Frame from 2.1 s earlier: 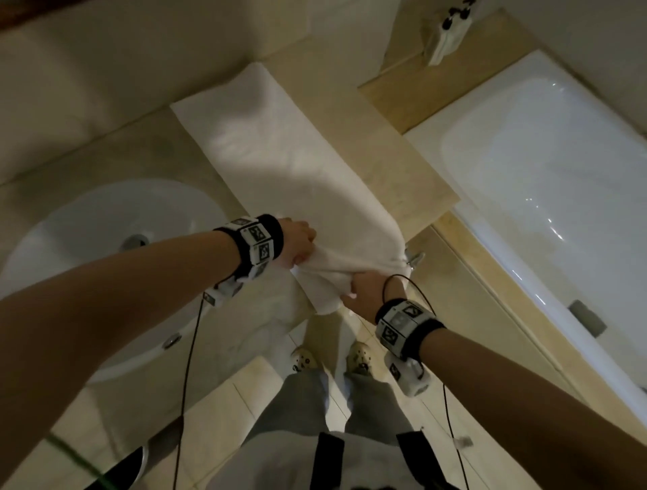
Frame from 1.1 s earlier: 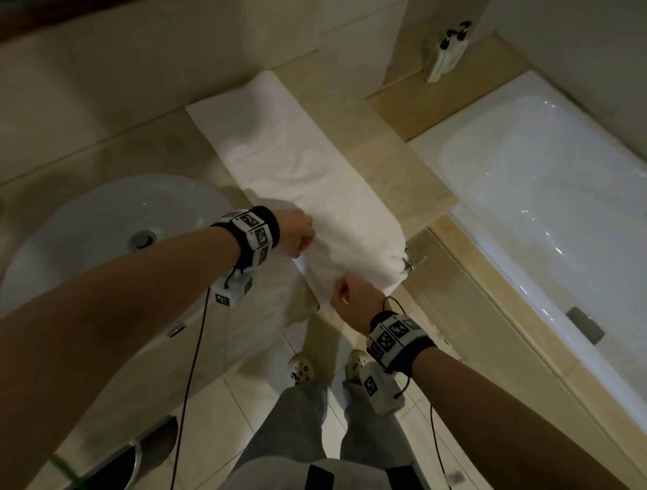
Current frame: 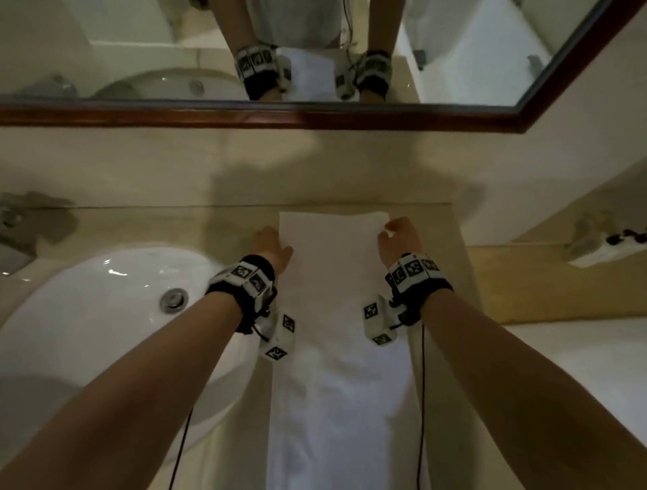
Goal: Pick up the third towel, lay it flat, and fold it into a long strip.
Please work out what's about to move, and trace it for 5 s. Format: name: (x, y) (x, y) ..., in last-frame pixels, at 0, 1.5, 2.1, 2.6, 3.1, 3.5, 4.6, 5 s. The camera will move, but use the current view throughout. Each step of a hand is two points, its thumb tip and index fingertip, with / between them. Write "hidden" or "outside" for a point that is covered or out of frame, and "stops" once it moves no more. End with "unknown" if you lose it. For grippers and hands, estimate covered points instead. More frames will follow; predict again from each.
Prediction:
white towel: (341, 359) (339, 324) (341, 329) (342, 332) (344, 344) (346, 341) (346, 358) (348, 371)
left hand: (290, 245)/(271, 237) (285, 219)/(282, 207) (288, 247)/(289, 236) (297, 230)/(295, 217) (297, 246)/(295, 242) (300, 253)/(305, 235) (311, 273)/(313, 260) (310, 269)/(305, 252)
right hand: (385, 230)/(390, 227) (381, 211)/(375, 208) (375, 234)/(376, 232) (373, 235)/(372, 223) (376, 246)/(378, 241) (377, 242)/(373, 231) (375, 273)/(375, 261) (367, 264)/(369, 250)

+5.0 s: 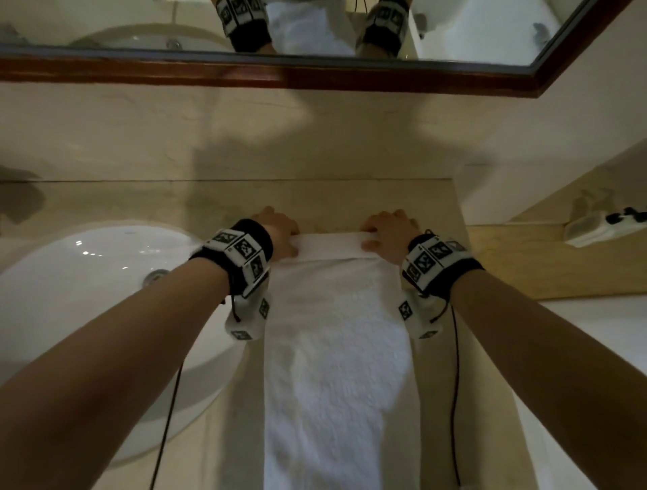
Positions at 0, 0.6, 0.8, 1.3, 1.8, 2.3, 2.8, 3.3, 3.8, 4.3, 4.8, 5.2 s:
white towel: (341, 354) (338, 376) (339, 377) (333, 370) (334, 377) (333, 377) (333, 378) (333, 376) (333, 362) (342, 339) (344, 341) (349, 340)
left hand: (300, 248)/(296, 230) (306, 272)/(303, 266) (302, 278)/(299, 254) (297, 278)/(301, 252) (302, 288)/(297, 263) (301, 268)/(298, 263) (299, 279)/(296, 258) (306, 291)/(297, 280) (301, 289)/(303, 260) (299, 284)/(301, 272) (305, 309)/(298, 274) (328, 323)/(312, 295)
right hand: (362, 242)/(363, 229) (369, 276)/(373, 267) (365, 277)/(365, 255) (361, 276)/(360, 249) (360, 288)/(364, 265) (363, 279)/(374, 273) (360, 287)/(366, 262) (361, 290)/(375, 285) (363, 296)/(370, 267) (368, 296)/(373, 274) (366, 309)/(365, 273) (366, 324)/(379, 299)

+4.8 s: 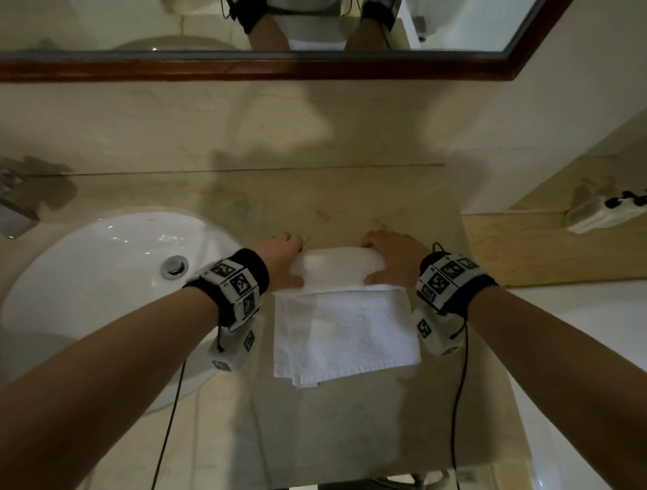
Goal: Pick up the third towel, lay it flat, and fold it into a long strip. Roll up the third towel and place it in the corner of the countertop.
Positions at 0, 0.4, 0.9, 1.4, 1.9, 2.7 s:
white towel: (343, 309) (347, 307) (349, 311) (348, 292) (346, 302) (111, 353)
left hand: (306, 279)/(300, 250) (326, 290)/(312, 267) (315, 305)/(311, 281) (311, 298)/(320, 271) (316, 313)/(311, 269) (72, 406)/(63, 347)
right hand: (362, 280)/(362, 249) (362, 292)/(374, 270) (376, 293)/(367, 264) (388, 314)/(374, 281) (371, 318)/(367, 283) (149, 365)/(129, 297)

